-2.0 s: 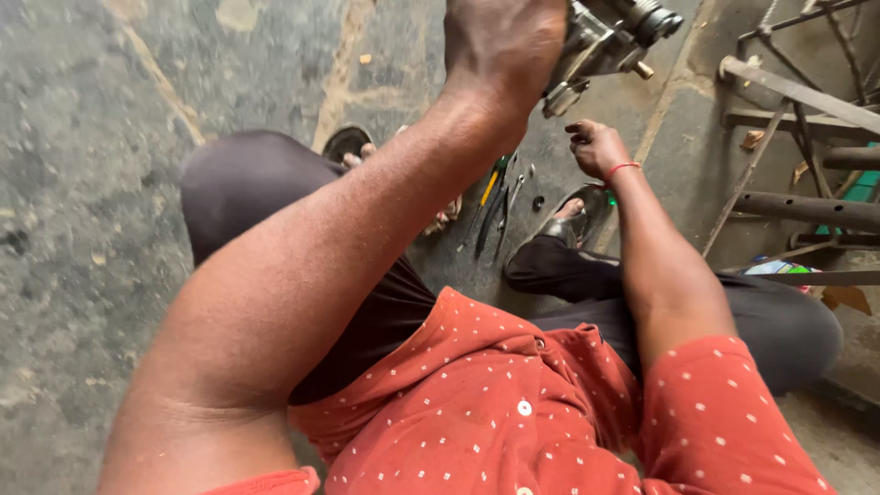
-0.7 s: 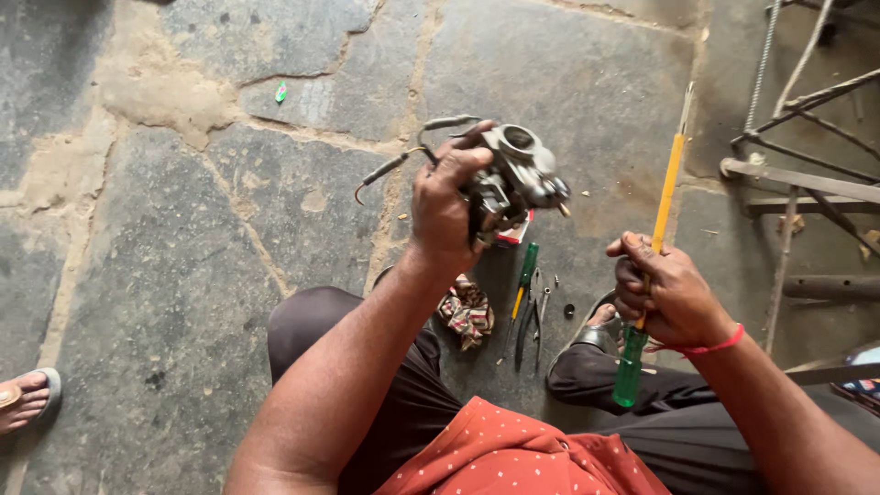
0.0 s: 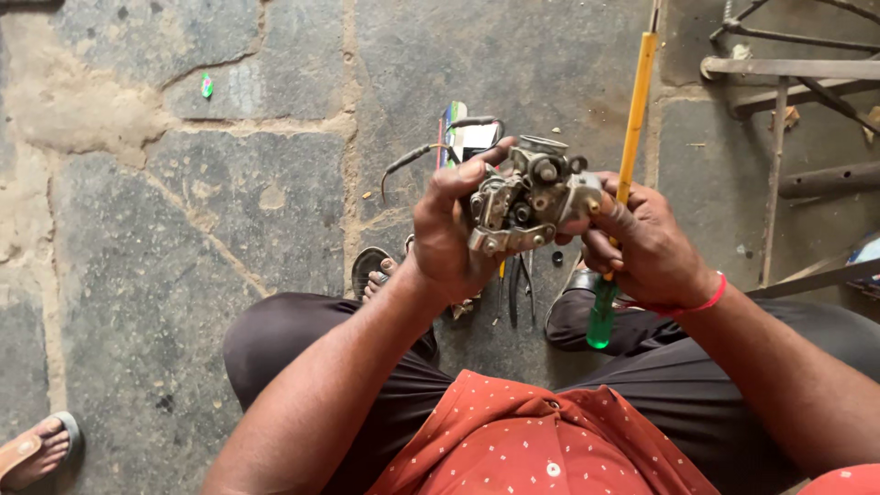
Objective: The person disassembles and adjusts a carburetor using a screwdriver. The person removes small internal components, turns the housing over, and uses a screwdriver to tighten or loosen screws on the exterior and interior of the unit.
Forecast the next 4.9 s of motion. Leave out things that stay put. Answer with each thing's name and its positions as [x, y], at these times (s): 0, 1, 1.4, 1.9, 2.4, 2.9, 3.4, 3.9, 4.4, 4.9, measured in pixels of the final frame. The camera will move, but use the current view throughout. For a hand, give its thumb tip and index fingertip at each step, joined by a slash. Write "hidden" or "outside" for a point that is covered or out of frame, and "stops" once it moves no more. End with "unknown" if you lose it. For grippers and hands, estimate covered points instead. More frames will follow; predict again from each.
metal carburetor: [529, 195] [327, 50] [252, 69] [260, 82] [277, 82] [268, 88] [287, 85] [296, 86] [316, 81] [253, 105]
long yellow screwdriver with green handle: [626, 172] [579, 180] [522, 217] [467, 235] [466, 228] [467, 223] [479, 227] [484, 231] [476, 209] [480, 216]
small metal bracket: [509, 239] [328, 125] [256, 117] [266, 122] [281, 117] [274, 122] [286, 118] [292, 122] [278, 125] [262, 129]
left hand: [468, 164]/[519, 139] [290, 57]/[297, 40] [198, 53]/[209, 48] [215, 60]/[226, 55] [242, 64]/[246, 60] [231, 57]/[248, 59] [270, 72]/[285, 73] [254, 72]/[261, 84] [307, 77]/[321, 70] [197, 65]/[220, 78]
right hand: [603, 196]/[571, 202] [545, 281]/[544, 271] [542, 334]/[524, 288] [553, 324]/[522, 290] [554, 317]/[521, 286] [557, 307]/[524, 291] [577, 300]/[528, 299] [574, 314]/[526, 318] [547, 306]/[541, 255] [601, 281]/[554, 301]

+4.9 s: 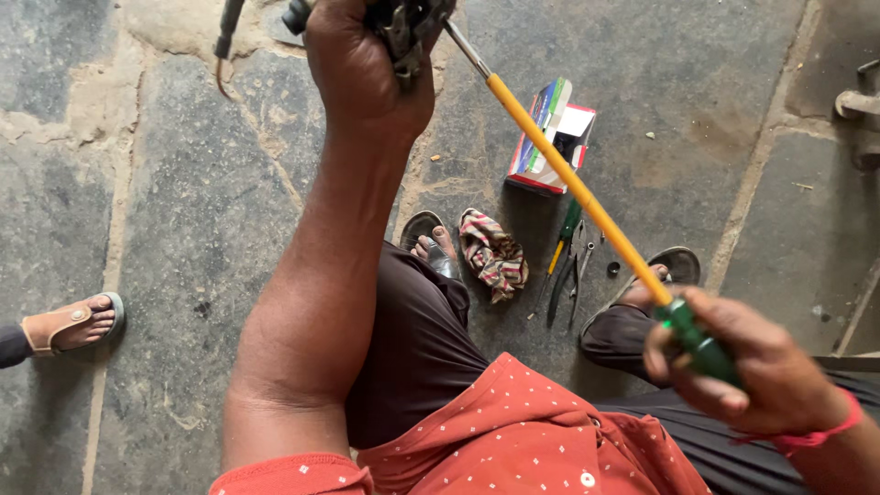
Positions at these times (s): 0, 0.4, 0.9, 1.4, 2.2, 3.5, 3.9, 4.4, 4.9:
metal carburetor: [406, 21] [434, 18] [421, 12] [463, 16] [532, 42] [576, 73] [590, 83] [582, 94] [553, 125]
long yellow screwdriver with green handle: [583, 195] [578, 188] [599, 181] [581, 202] [598, 265] [616, 295] [630, 287] [716, 252] [763, 239]
small metal bracket: [407, 48] [412, 47] [418, 46] [450, 55] [518, 99] [561, 134] [578, 141] [558, 139] [538, 136]
left hand: outside outside outside outside [526, 58]/[533, 66] [566, 86]/[567, 54] [576, 101]/[580, 72] [562, 91]/[565, 96] [539, 64]/[534, 76]
right hand: [711, 293]/[647, 301] [676, 282]/[645, 279] [746, 268]/[679, 258] [642, 328]/[645, 282] [631, 287]/[595, 312] [623, 280]/[599, 294] [615, 289]/[625, 290] [666, 263]/[664, 271] [713, 228]/[703, 233]

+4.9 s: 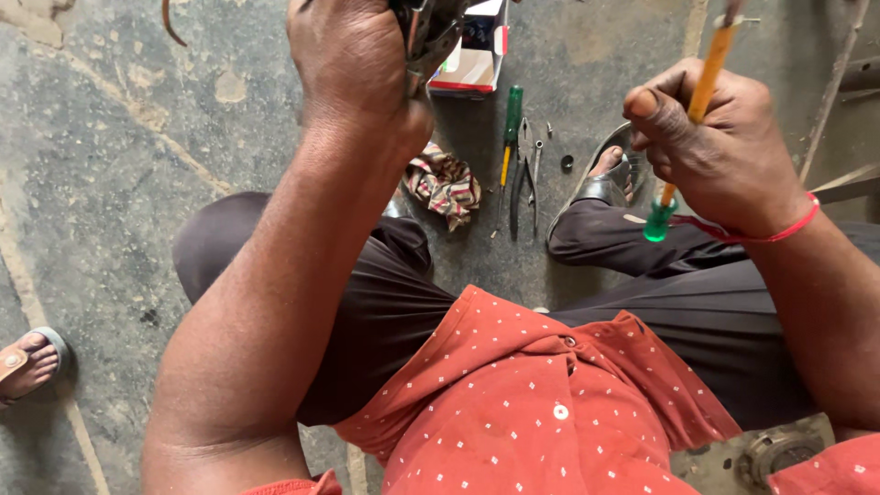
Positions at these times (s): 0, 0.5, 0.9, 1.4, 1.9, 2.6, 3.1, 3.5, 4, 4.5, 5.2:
metal carburetor: [429, 25] outside outside outside outside outside outside outside outside outside outside
long yellow screwdriver with green handle: [698, 103] [753, 69] [608, 106] [512, 128] [484, 155] [473, 161] [474, 150] [474, 142] [504, 145] [508, 175] [517, 190]
small metal bracket: [416, 45] [388, 48] outside outside outside outside outside outside outside [303, 19] [350, 32]
right hand: [642, 105]/[636, 114] [717, 47]/[696, 17] [589, 193]/[572, 178] [588, 251]/[561, 205] [587, 244]/[552, 213] [570, 250]/[529, 232] [579, 245]/[533, 229] [562, 236]/[554, 178] [646, 204]/[597, 193] [566, 250]/[581, 247] [544, 253]/[561, 242]

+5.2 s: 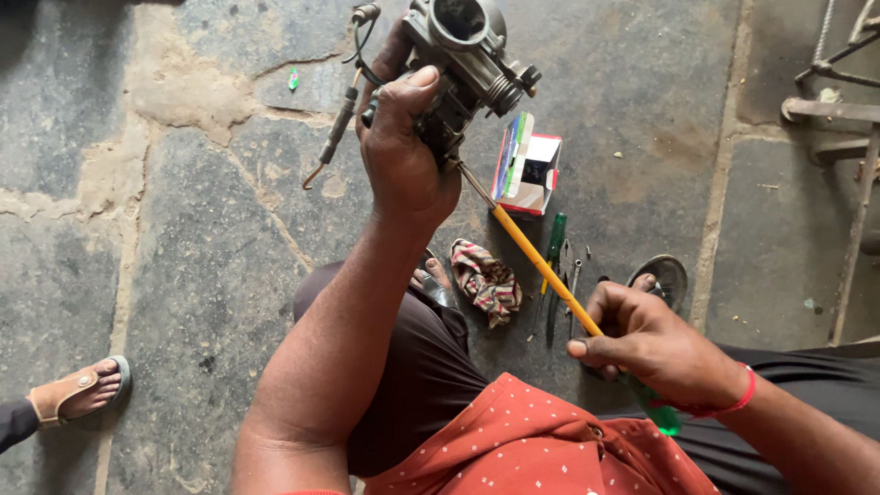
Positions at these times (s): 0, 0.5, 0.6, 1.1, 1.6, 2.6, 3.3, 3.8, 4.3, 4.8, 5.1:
metal carburetor: [461, 69] [479, 89] [485, 91] [502, 112] [494, 112] [552, 137] [556, 138] [550, 137] [554, 139] [559, 143] [558, 146]
long yellow screwdriver with green handle: [557, 283] [581, 305] [578, 296] [586, 312] [607, 299] [558, 250] [573, 258] [568, 267] [579, 253] [588, 238] [582, 239]
small metal bracket: [452, 146] [474, 157] [478, 156] [493, 167] [499, 169] [550, 188] [550, 193] [550, 195] [545, 201] stops
left hand: [420, 78]/[424, 33] [447, 88]/[452, 40] [451, 93]/[459, 44] [468, 98]/[482, 56] [454, 103]/[485, 77] [517, 118]/[541, 94] [517, 125]/[540, 101] [512, 124]/[533, 99] [514, 127]/[539, 104] [522, 129]/[545, 106] [523, 127]/[544, 110]
right hand: [576, 343]/[592, 336] [591, 327]/[597, 331] [578, 325]/[592, 318] [577, 308]/[579, 323] [574, 324]/[581, 313] [556, 232]/[548, 203] [552, 231]/[554, 206] [550, 233]/[549, 213] [560, 215]/[560, 190] [577, 211]/[564, 187] [568, 213]/[563, 190]

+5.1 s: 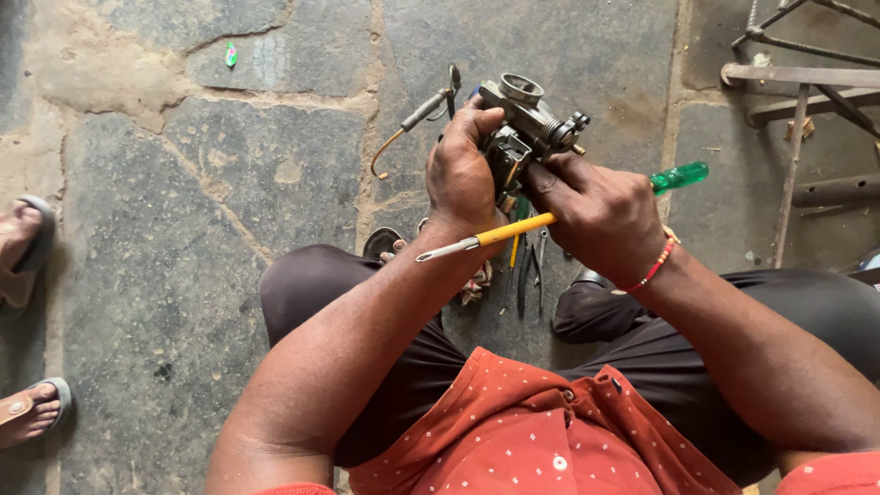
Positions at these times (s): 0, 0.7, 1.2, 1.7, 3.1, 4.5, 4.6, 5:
metal carburetor: [523, 127] [520, 131] [514, 130] [514, 130] [510, 120] [427, 82] [421, 103] [478, 105]
long yellow screwdriver with green handle: [553, 217] [563, 221] [564, 202] [547, 227] [563, 210] [592, 217] [600, 207] [596, 233]
small metal bracket: [510, 186] [516, 174] [514, 177] [514, 184] [530, 174] [547, 192] [565, 172] [583, 222]
left hand: [488, 109]/[507, 92] [479, 113]/[499, 110] [472, 111]/[496, 111] [479, 110]/[497, 117] [465, 111]/[488, 88] [369, 58]/[399, 54] [368, 60]/[401, 59] [411, 65]/[438, 71]
right hand: [537, 193]/[532, 169] [541, 189]/[528, 168] [543, 193]/[530, 160] [525, 206]/[518, 175] [533, 183]/[521, 189] [553, 213]/[551, 212] [563, 193]/[565, 196] [578, 202]/[582, 206]

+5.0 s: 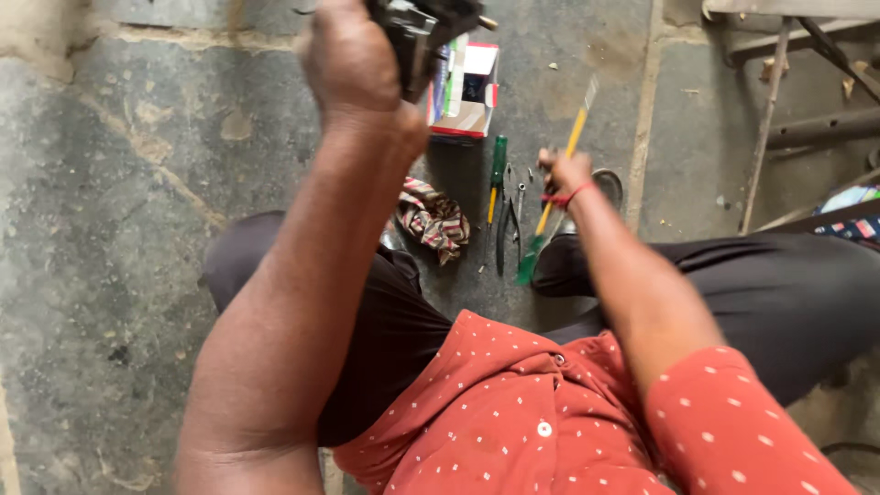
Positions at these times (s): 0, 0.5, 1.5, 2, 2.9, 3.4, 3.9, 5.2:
metal carburetor: [429, 28] [440, 6] outside outside outside outside outside outside
long yellow screwdriver with green handle: [558, 182] [550, 203] [672, 81] [642, 48] [483, 74] [472, 68] [484, 68] [501, 72]
small metal bracket: [546, 170] [529, 176] [521, 184] stops
right hand: [540, 150]/[544, 154] [535, 167]/[542, 176] [662, 51]/[643, 53] [622, 147]/[601, 127] [586, 181]/[551, 184] [584, 179]/[551, 183] [582, 181]/[559, 187] [588, 174]/[558, 195]

